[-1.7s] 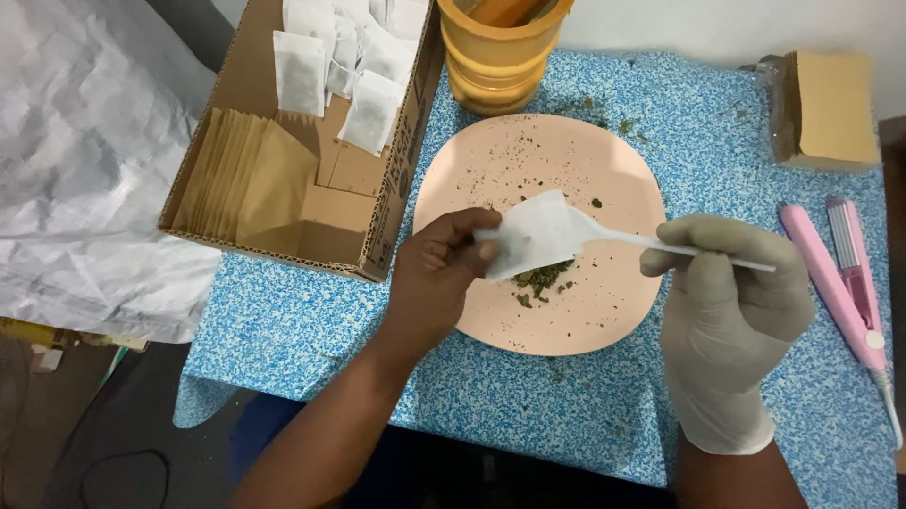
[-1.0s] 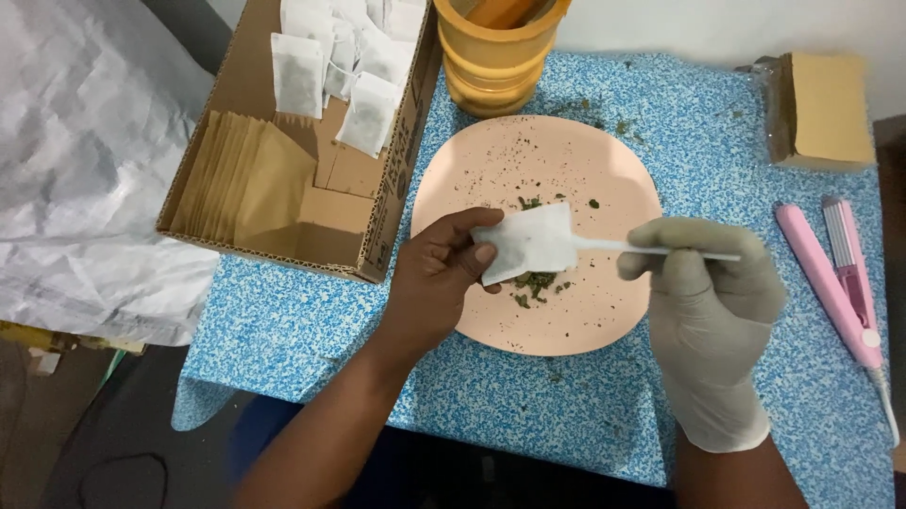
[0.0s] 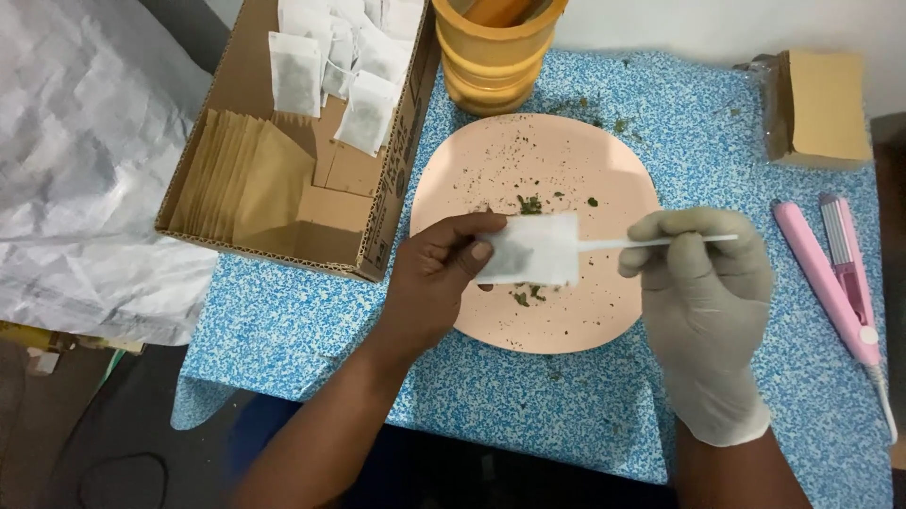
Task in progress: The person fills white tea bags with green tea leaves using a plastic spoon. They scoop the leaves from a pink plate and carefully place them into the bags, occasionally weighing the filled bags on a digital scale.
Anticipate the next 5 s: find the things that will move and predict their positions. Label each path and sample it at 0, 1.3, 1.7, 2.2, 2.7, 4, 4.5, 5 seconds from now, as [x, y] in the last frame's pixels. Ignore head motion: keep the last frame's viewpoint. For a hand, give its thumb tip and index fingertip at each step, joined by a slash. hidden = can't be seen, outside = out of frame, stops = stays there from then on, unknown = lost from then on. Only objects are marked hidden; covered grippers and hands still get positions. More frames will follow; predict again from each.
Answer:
white tea bag: [528, 249] [538, 253] [535, 244] [539, 249] [533, 239] [515, 226] [479, 217] [477, 232]
white plastic spoon: [620, 245] [623, 246] [629, 243] [628, 239] [631, 232] [662, 212] [659, 204] [623, 209]
left hand: [487, 246]/[498, 224] [503, 263]/[508, 228] [498, 257]/[506, 223] [500, 261]/[506, 222] [496, 256]/[501, 218] [500, 262]/[487, 205] [478, 245]/[469, 201] [450, 231]/[454, 218]
right hand: [682, 241]/[674, 229] [679, 235]/[672, 227] [686, 237]/[677, 229] [687, 230]/[675, 224] [702, 221]/[687, 217] [745, 212]/[732, 200] [726, 202]/[716, 196] [666, 218]/[663, 207]

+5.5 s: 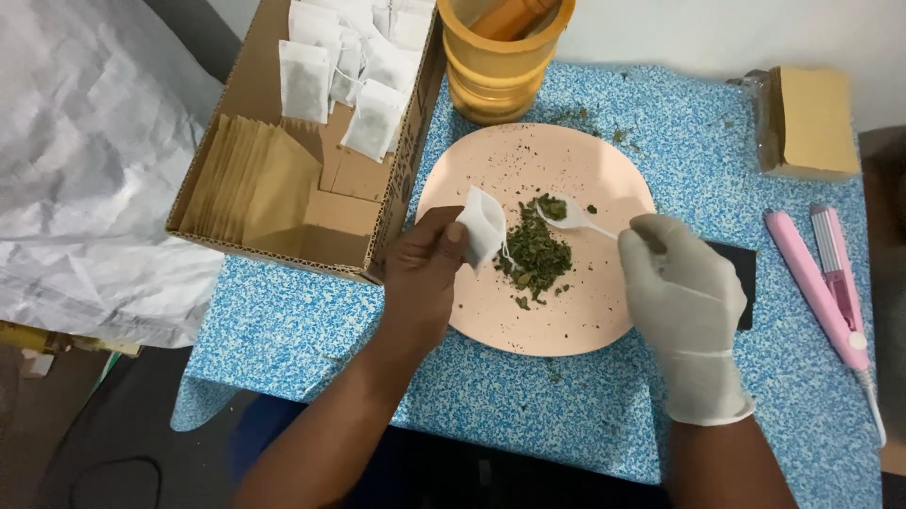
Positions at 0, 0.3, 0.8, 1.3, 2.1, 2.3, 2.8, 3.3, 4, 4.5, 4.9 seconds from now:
white tea bag: [481, 228] [515, 237] [552, 261] [539, 275] [503, 242] [498, 245] [488, 246] stops
left hand: [452, 225]/[472, 222] [488, 242]/[497, 229] [533, 280]/[533, 242] [538, 285]/[543, 252] [502, 253]/[508, 244] [504, 249]/[512, 244] [493, 249]/[501, 247] [493, 250]/[501, 248] [494, 259]/[498, 242] stops
right hand: [636, 236]/[640, 221] [606, 247]/[604, 226] [591, 255]/[587, 243] [579, 270]/[571, 259] [756, 253]/[738, 231] [781, 285]/[766, 265] [758, 296]/[746, 260] [762, 299]/[746, 262] [863, 298]/[905, 259] stops

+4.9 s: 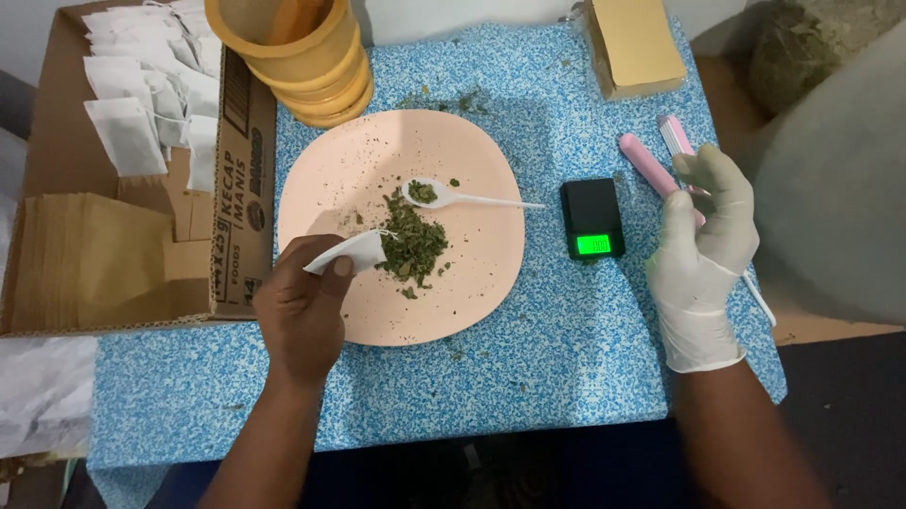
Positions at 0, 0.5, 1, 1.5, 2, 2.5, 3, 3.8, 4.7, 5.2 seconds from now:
white tea bag: [348, 253] [478, 278] [517, 260] [539, 243] [544, 271] [618, 232] [601, 194] stops
left hand: [345, 261]/[347, 243] [464, 273]/[473, 266] [513, 255]/[517, 247] [509, 262]/[536, 243] [522, 264]/[541, 243] [543, 275]/[548, 239] [342, 330]/[341, 297] [308, 262]/[299, 235] [312, 265]/[304, 242] [313, 266]/[306, 243]
right hand: [682, 193]/[699, 151] [525, 287]/[527, 232] [552, 253]/[554, 244] [559, 278]/[530, 272] [630, 232]/[634, 195] [651, 205]/[663, 166] [624, 166]/[621, 141] [683, 151]/[674, 133] [696, 152]/[688, 133] [696, 151]/[690, 129]

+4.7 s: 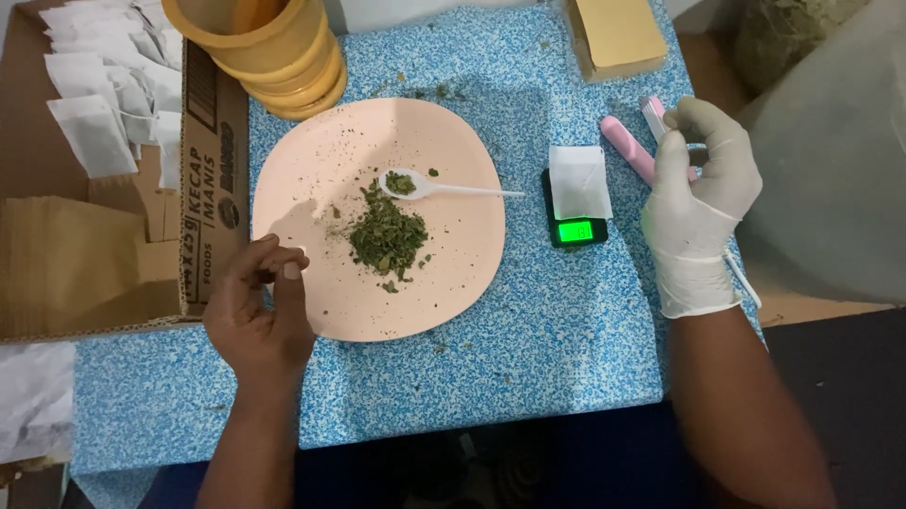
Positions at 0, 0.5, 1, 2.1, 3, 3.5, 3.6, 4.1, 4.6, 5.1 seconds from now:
white tea bag: [579, 182] [579, 182] [579, 182] [576, 185] [428, 229] [321, 266] [314, 259] [312, 256] [316, 259] [342, 262]
white plastic spoon: [452, 188] [452, 188] [452, 188] [452, 188] [452, 188] [452, 188] [452, 188] [475, 182] [473, 174] [429, 212]
left hand: [286, 265]/[277, 242] [287, 266]/[278, 242] [288, 266]/[278, 243] [285, 265]/[281, 241] [301, 275]/[306, 240] [300, 264]/[306, 255] [292, 259]/[300, 250] [278, 255]/[296, 255] [281, 261]/[300, 244] [310, 266]/[322, 249]
right hand: [671, 136]/[663, 116] [672, 135]/[665, 113] [669, 134]/[660, 118] [584, 145]/[570, 134] [455, 176]/[424, 155] [350, 202]/[324, 168] [399, 185]/[392, 154] [450, 193]/[453, 184] [437, 184]/[441, 182] [472, 221]/[433, 269]

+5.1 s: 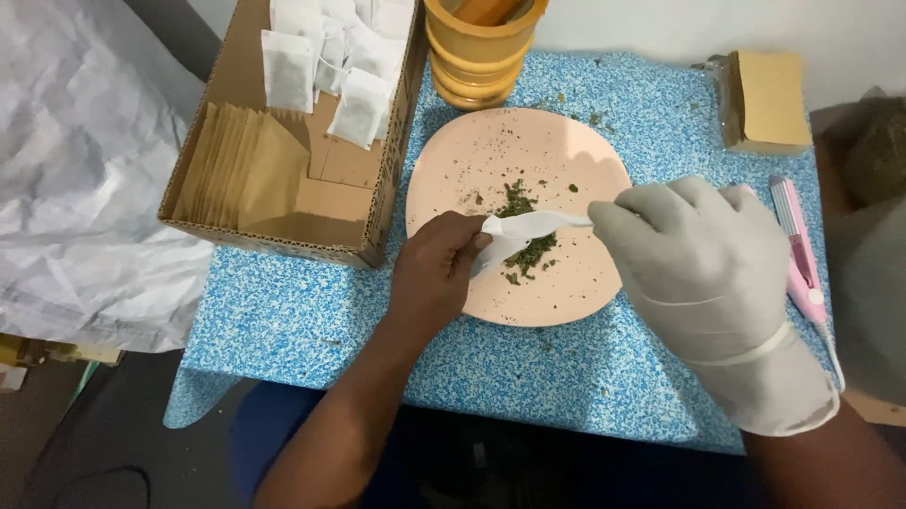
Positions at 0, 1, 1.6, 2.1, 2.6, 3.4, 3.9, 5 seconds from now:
white tea bag: [504, 242] [525, 236] [527, 235] [527, 235] [524, 234] [514, 230] [512, 222] [473, 213]
white plastic spoon: [578, 221] [584, 233] [586, 234] [582, 241] [580, 241] [613, 232] [626, 225] [594, 232]
left hand: [482, 237]/[490, 225] [499, 260]/[485, 221] [500, 260]/[496, 225] [501, 259]/[495, 224] [499, 258]/[495, 224] [493, 255]/[487, 221] [488, 249]/[477, 217] [471, 231]/[461, 211]
right hand: [697, 237]/[657, 267] [603, 224]/[604, 230] [595, 236]/[596, 229] [592, 248]/[593, 234] [590, 249]/[588, 236] [625, 242]/[615, 226] [633, 234]/[623, 228] [698, 221]/[692, 195]

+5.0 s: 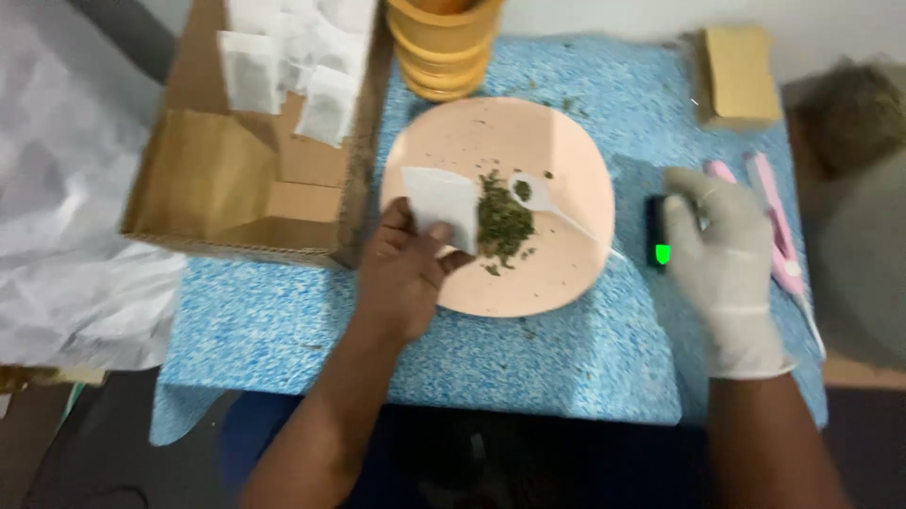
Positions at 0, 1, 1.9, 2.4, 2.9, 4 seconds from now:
white tea bag: [443, 208] [429, 224] [427, 220] [433, 221] [427, 220] [552, 295]
left hand: [442, 226]/[431, 206] [422, 221]/[422, 211] [423, 224]/[420, 204] [430, 224]/[423, 207] [420, 218]/[422, 207] [549, 295]/[542, 280]
right hand: [669, 200]/[662, 175] [714, 225]/[704, 200] [801, 229]/[823, 194] [810, 230]/[825, 194] [749, 229]/[735, 210] [595, 306]/[588, 263]

